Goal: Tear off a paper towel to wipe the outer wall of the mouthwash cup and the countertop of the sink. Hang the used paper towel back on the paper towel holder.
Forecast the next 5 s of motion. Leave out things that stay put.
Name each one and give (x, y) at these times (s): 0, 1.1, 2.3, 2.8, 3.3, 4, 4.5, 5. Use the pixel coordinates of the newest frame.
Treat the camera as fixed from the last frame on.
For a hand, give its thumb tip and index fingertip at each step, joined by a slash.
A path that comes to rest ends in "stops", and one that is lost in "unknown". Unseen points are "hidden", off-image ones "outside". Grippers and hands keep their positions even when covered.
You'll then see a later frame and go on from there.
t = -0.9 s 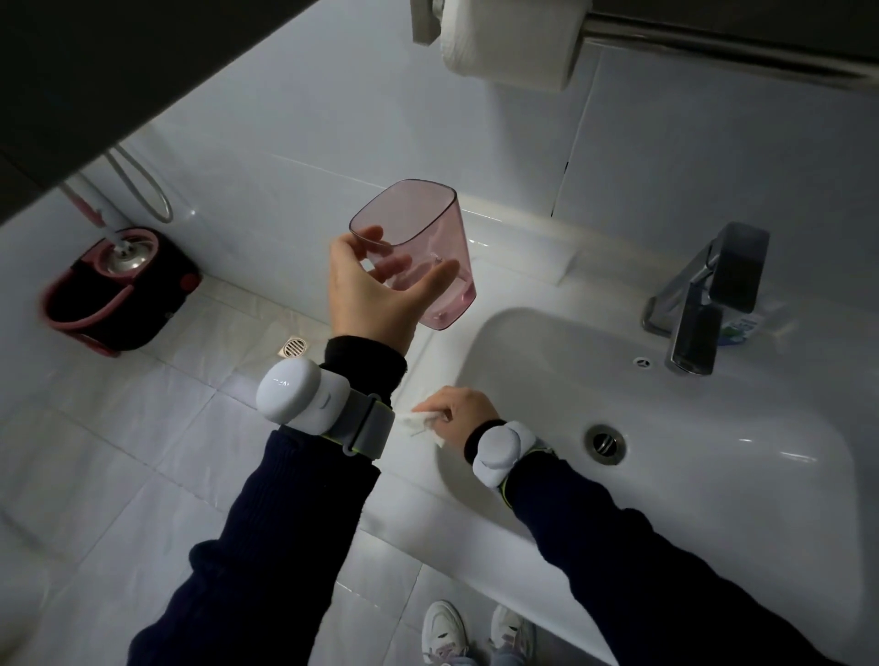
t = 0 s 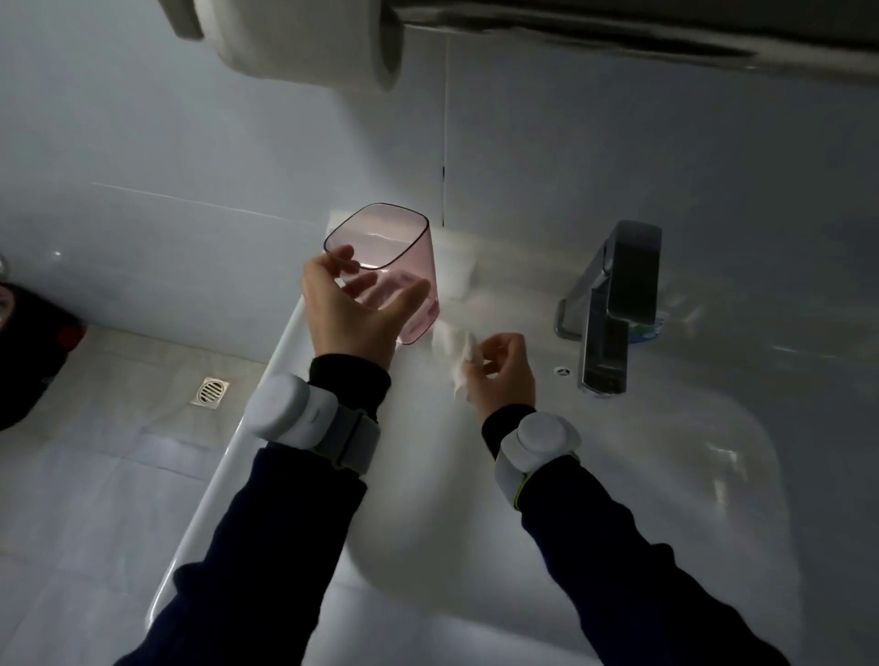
pink translucent cup: (389, 272) (430, 187) (537, 243) (538, 255) (539, 266) stops
white paper towel sheet: (456, 352) (466, 290) hidden hidden hidden (456, 315) (494, 270) (462, 245)
left hand: (430, 281)/(361, 250) (446, 256)/(388, 235) (537, 305)/(475, 275) unknown
right hand: (466, 346)/(479, 349) (467, 333)/(462, 310) (501, 387)/(491, 386) unknown

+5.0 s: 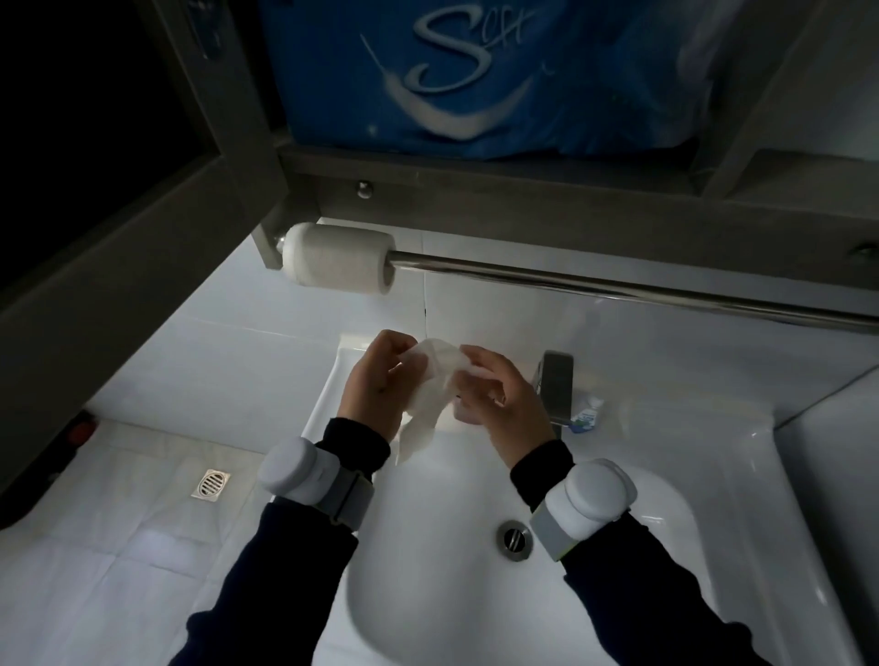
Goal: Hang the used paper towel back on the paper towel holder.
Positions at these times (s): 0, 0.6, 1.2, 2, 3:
white paper towel sheet: (430, 387) (428, 406) (486, 316) (491, 272) (497, 304)
left hand: (420, 359)/(420, 361) (444, 337)/(446, 338) (482, 337)/(467, 370) (453, 239)/(474, 209) (442, 251)/(459, 243)
right hand: (445, 370)/(457, 348) (437, 400)/(441, 386) (502, 298)/(503, 302) (546, 254)/(537, 229) (561, 276)/(534, 267)

